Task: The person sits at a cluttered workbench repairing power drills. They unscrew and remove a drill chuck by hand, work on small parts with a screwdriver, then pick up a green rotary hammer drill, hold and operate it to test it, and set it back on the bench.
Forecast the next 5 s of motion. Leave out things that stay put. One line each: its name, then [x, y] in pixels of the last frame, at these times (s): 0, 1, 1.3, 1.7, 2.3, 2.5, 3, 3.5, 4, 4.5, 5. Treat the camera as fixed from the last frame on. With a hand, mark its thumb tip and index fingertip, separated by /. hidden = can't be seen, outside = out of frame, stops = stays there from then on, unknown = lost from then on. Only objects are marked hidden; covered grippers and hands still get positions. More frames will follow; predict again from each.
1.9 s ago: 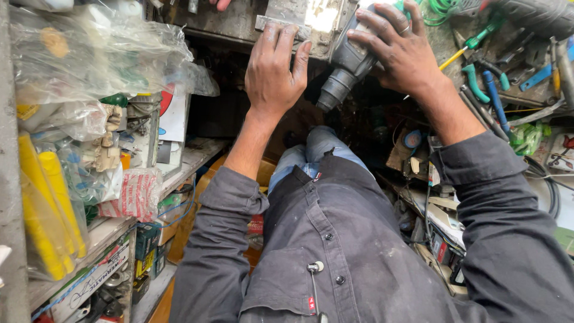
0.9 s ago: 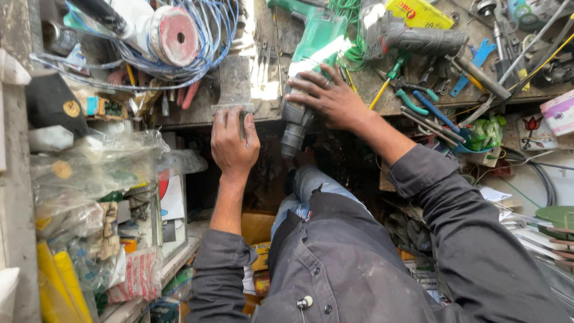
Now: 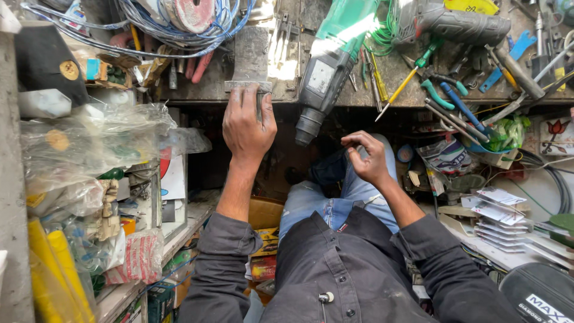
green rotary hammer drill: [339, 43] [339, 43] [339, 43] [339, 43] [341, 36] [353, 15] outside outside outside outside outside
gray electric drill with screwdriver bit: [432, 22] [432, 22] [432, 22] [432, 22] [432, 22] [432, 22] [432, 22] [432, 22] [432, 22] [424, 12] [418, 12]
small metal screw: hidden hidden hidden hidden [384, 109] [379, 58] outside hidden hidden hidden hidden
left hand: [268, 95]/[256, 84] [267, 94]/[257, 79] [265, 96]/[255, 81] [273, 96]/[263, 85] [323, 127]/[305, 102] [337, 114]/[319, 86] [425, 11]/outside [426, 12]/outside [426, 14]/outside [429, 8]/outside outside
right hand: [350, 148]/[344, 139] [302, 155]/[304, 147] [300, 149]/[303, 141] [305, 156]/[305, 147] [385, 95]/[387, 85] [382, 56]/[385, 48] outside outside outside [439, 15]/outside [433, 26]/outside

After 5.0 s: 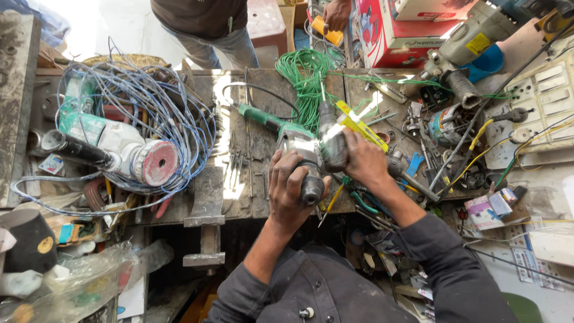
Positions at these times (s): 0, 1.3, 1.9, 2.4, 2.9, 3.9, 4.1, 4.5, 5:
green rotary hammer drill: [295, 142] [285, 143] [283, 137] [283, 132] [285, 129] [288, 147] [287, 150] [283, 156] [281, 146]
gray electric drill with screwdriver bit: [336, 148] [393, 252] [363, 248] [360, 247] [366, 245] [414, 262] [441, 254] [349, 164] [331, 152]
left hand: [328, 179]/[306, 169] [321, 186]/[298, 181] [315, 189]/[298, 183] [315, 194]/[300, 183] [316, 192]/[301, 182] [310, 202]/[290, 199] [302, 214]/[279, 209] [290, 221]/[263, 212] [289, 214]/[253, 193]
right hand: [347, 161]/[348, 130] [405, 304]/[388, 201] [382, 289]/[366, 189] [389, 262]/[364, 191] [392, 247]/[364, 192] [435, 300]/[402, 207] [448, 272]/[432, 203] [355, 178]/[356, 141] [340, 159]/[335, 133]

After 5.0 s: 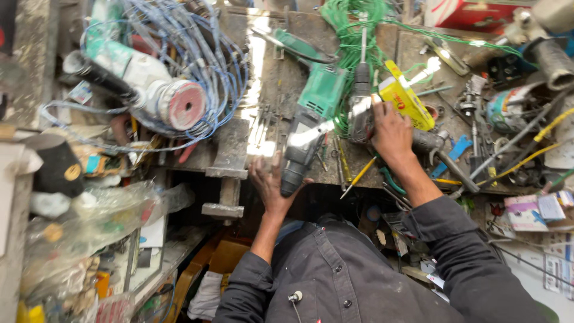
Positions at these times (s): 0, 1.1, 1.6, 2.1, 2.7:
left hand: [312, 179]/[278, 153] [328, 193]/[318, 171] [321, 188]/[338, 148] [341, 174]/[329, 142] [358, 196]/[374, 152]
right hand: [376, 130]/[377, 100] [380, 194]/[389, 186] [452, 187]/[410, 166] [426, 176]/[383, 168] [418, 294]/[415, 280]

